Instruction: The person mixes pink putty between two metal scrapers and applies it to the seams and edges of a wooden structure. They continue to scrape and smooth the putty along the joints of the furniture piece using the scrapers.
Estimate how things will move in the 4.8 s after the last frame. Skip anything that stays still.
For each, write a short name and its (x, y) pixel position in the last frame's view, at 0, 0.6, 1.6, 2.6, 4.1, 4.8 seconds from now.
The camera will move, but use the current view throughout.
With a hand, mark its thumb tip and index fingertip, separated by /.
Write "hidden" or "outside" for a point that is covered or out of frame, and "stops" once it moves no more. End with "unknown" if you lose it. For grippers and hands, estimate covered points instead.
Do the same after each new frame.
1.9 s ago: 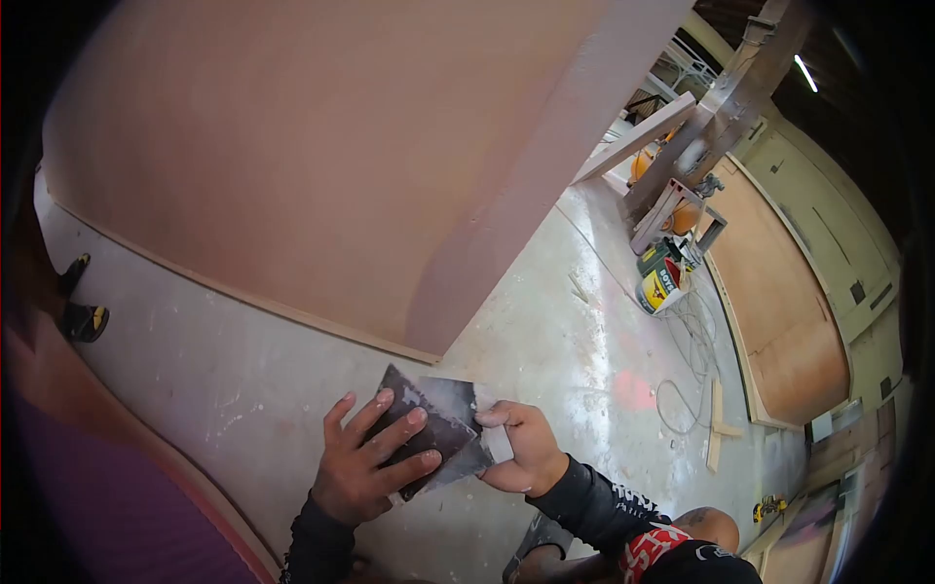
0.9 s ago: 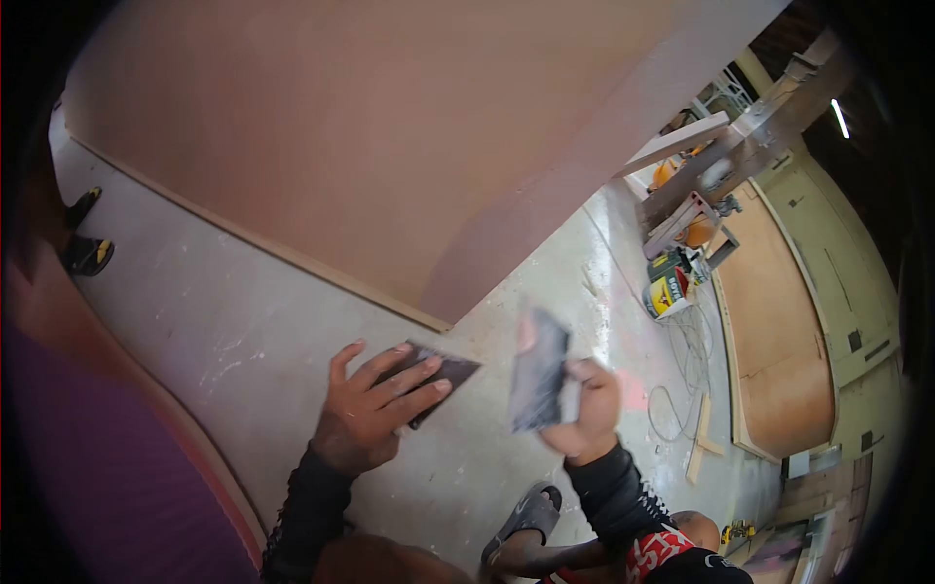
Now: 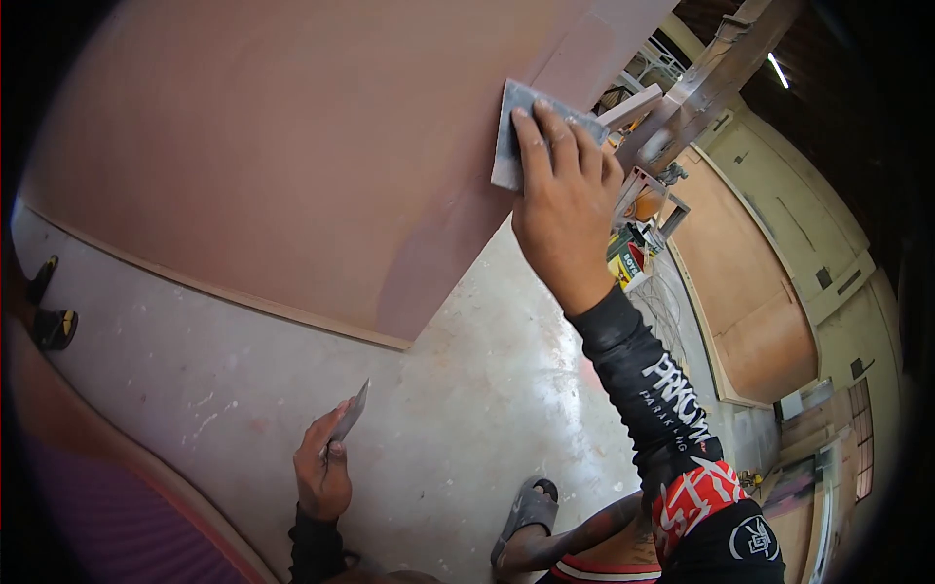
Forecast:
metal putty scraper: (351, 413) (350, 403) (378, 396) (353, 424) (336, 370) (435, 384)
metal putty scraper: (541, 139) (461, 279) (430, 386) (538, 157) (406, 361) (638, 169)
left hand: (340, 440)/(338, 408) (308, 402)/(333, 387) (341, 392)/(372, 372) (308, 408)/(341, 387) (297, 370)/(334, 343) (405, 426)/(441, 383)
right hand: (544, 180)/(529, 115) (493, 333)/(465, 276) (487, 414)/(447, 400) (539, 193)/(518, 135) (480, 395)/(406, 339) (653, 198)/(634, 151)

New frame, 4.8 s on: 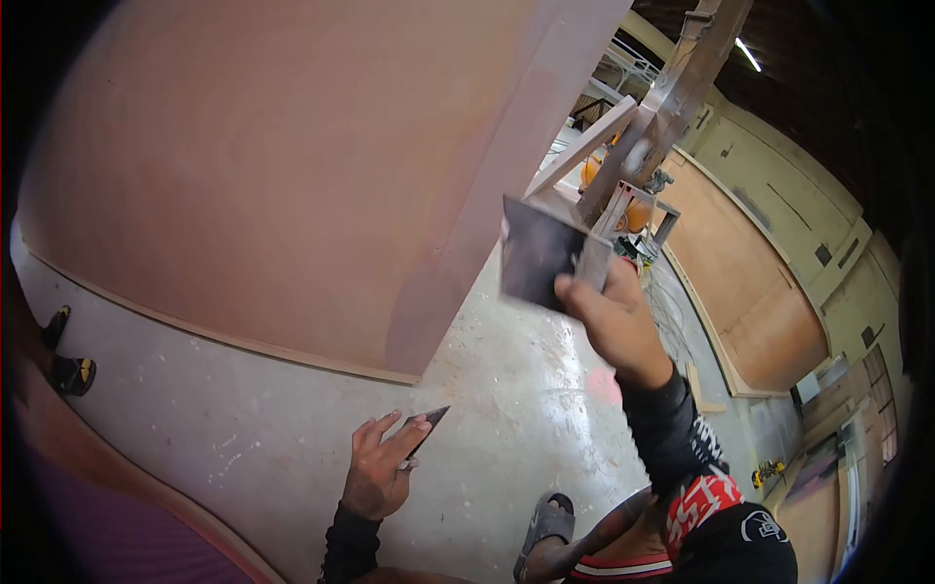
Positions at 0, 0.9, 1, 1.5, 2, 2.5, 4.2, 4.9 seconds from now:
metal putty scraper: (425, 428) (373, 431) (367, 432) (360, 437) (354, 449) (351, 449) (420, 438) (393, 453)
metal putty scraper: (551, 260) (479, 257) (473, 268) (398, 433) (566, 60) (502, 204) (635, 165) (597, 92)
left hand: (405, 461)/(428, 427) (360, 454)/(360, 426) (356, 456)/(355, 426) (333, 438)/(355, 424) (319, 442)/(344, 423) (315, 440)/(345, 423) (402, 472)/(421, 438) (393, 462)/(396, 440)
right hand: (565, 282)/(548, 244) (483, 282)/(461, 244) (479, 294)/(455, 258) (443, 455)/(394, 431) (600, 105)/(575, 47) (503, 237)/(485, 191) (634, 204)/(626, 169) (637, 109)/(605, 62)

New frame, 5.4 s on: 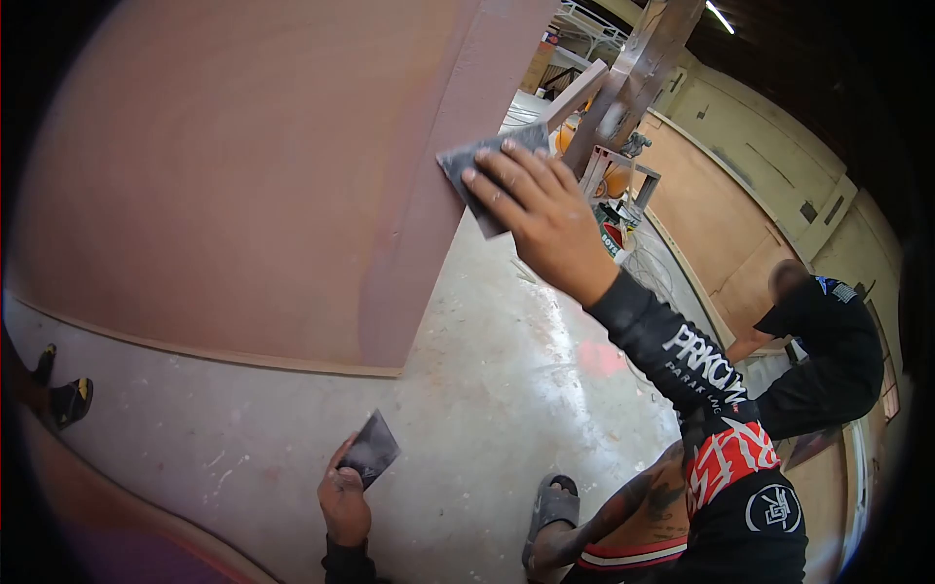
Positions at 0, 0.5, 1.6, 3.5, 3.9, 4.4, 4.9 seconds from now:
metal putty scraper: (371, 448) (335, 420) (389, 441) (384, 424) (369, 434) (360, 432) (358, 438)
metal putty scraper: (491, 175) (444, 384) (468, 115) (607, 98) (481, 68) (500, 63) (498, 56)
left hand: (359, 463)/(361, 443) (302, 436)/(314, 407) (388, 458)/(386, 432) (387, 454)/(386, 427) (364, 455)/(360, 427) (352, 454)/(350, 426) (331, 447)/(346, 433)
right hand: (519, 205)/(480, 175) (465, 413)/(430, 388) (507, 149)/(476, 94) (611, 154)/(601, 107) (524, 85)/(490, 42) (518, 91)/(485, 46) (538, 80)/(503, 37)

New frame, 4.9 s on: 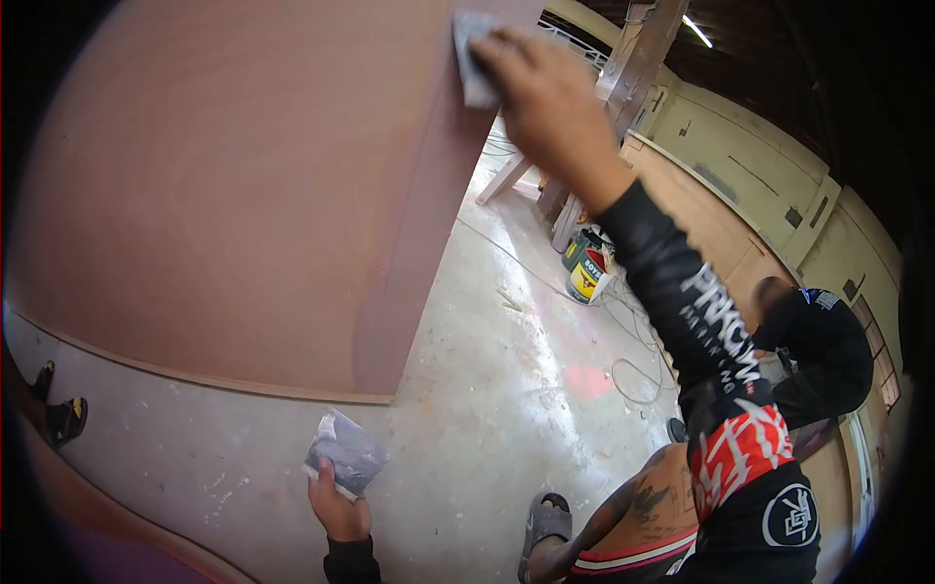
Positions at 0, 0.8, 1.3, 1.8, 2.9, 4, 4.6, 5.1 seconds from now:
metal putty scraper: (345, 453) (327, 447) (341, 450) (324, 448) (289, 433) (398, 516) (405, 496) (394, 328)
metal putty scraper: (479, 60) (373, 399) (404, 467) (384, 433) (398, 433) outside hidden (522, 220)
left hand: (317, 461)/(333, 448) (296, 458)/(294, 439) (307, 451)/(326, 429) (295, 459)/(296, 438) (266, 440)/(277, 417) (368, 519)/(378, 503) (372, 495)/(382, 481) (365, 323)/(380, 314)
right hand: (516, 81)/(484, 42) (390, 394)/(381, 408) (372, 441)/(361, 452) (391, 418)/(392, 415) (420, 455)/(397, 435) unknown

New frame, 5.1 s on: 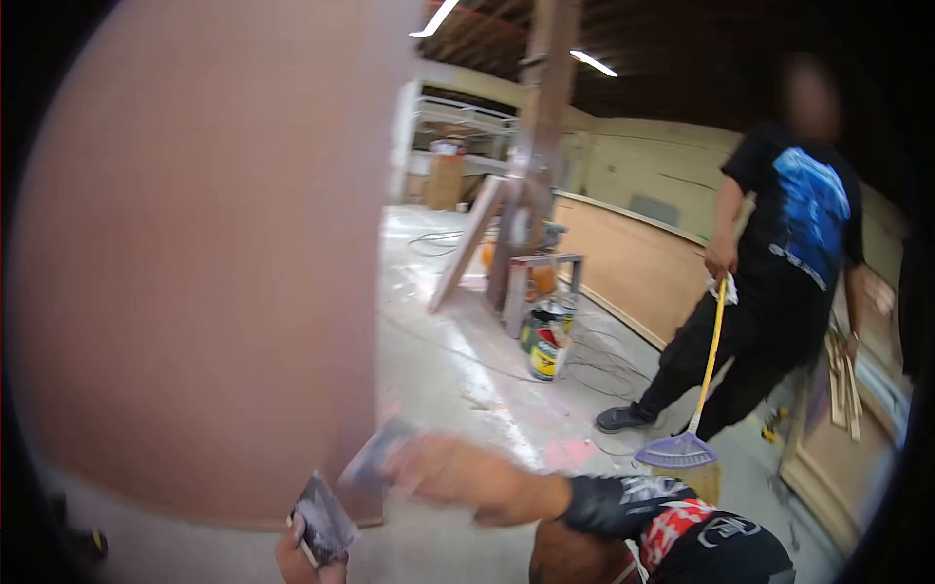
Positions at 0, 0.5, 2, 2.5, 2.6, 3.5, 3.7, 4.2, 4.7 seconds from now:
metal putty scraper: (323, 520) (332, 502) outside outside outside outside (647, 12) (639, 20) (647, 16)
metal putty scraper: (378, 457) (404, 488) (718, 71) outside outside (703, 65) (635, 17) (683, 52) (693, 53)
left hand: (296, 521)/(309, 508) (299, 521)/(316, 519) outside unknown
right hand: (458, 525)/(400, 485) (423, 494)/(411, 496) (707, 94)/(706, 58) outside outside (696, 66)/(705, 81) (655, 21)/(663, 34) (670, 48)/(676, 67) (685, 51)/(691, 69)

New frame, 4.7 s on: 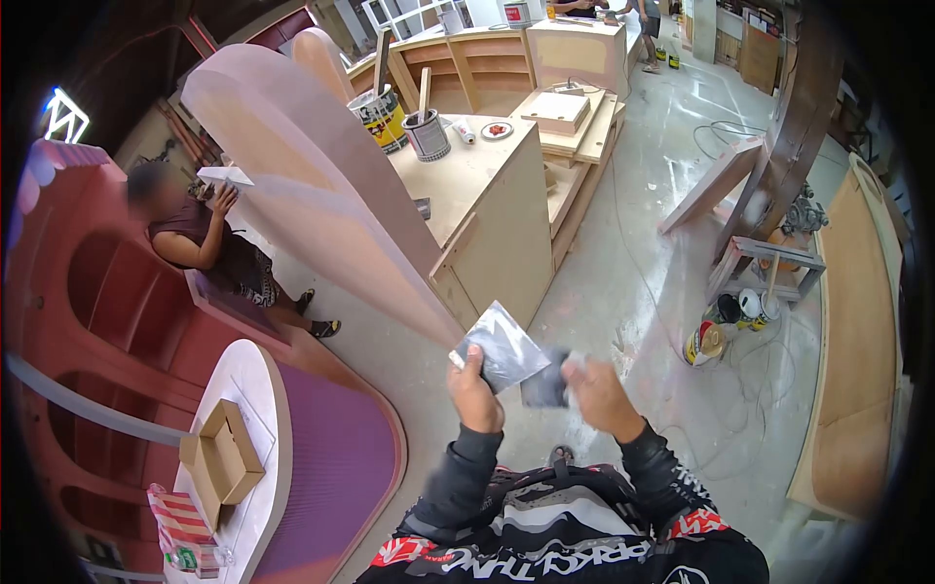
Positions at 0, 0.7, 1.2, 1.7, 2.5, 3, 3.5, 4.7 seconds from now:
metal putty scraper: (500, 347) (522, 365) (437, 336) (483, 353) (527, 352) (556, 319) (563, 285) (612, 306)
metal putty scraper: (548, 380) (599, 323) (555, 359) (546, 363) (595, 306) (575, 340) (583, 321) (642, 342)
left hand: (475, 347)/(480, 337) (488, 365)/(499, 354) (414, 351)/(428, 332) (471, 369)/(481, 355) (518, 384)/(532, 355) (543, 337)/(558, 308) (555, 313)/(566, 276) (621, 333)/(614, 299)
right hand: (567, 367)/(569, 379) (606, 305)/(599, 335) (577, 346)/(563, 343) (563, 351)/(562, 347) (617, 299)/(608, 300) (582, 320)/(585, 329) (600, 289)/(598, 311) (643, 304)/(643, 319)

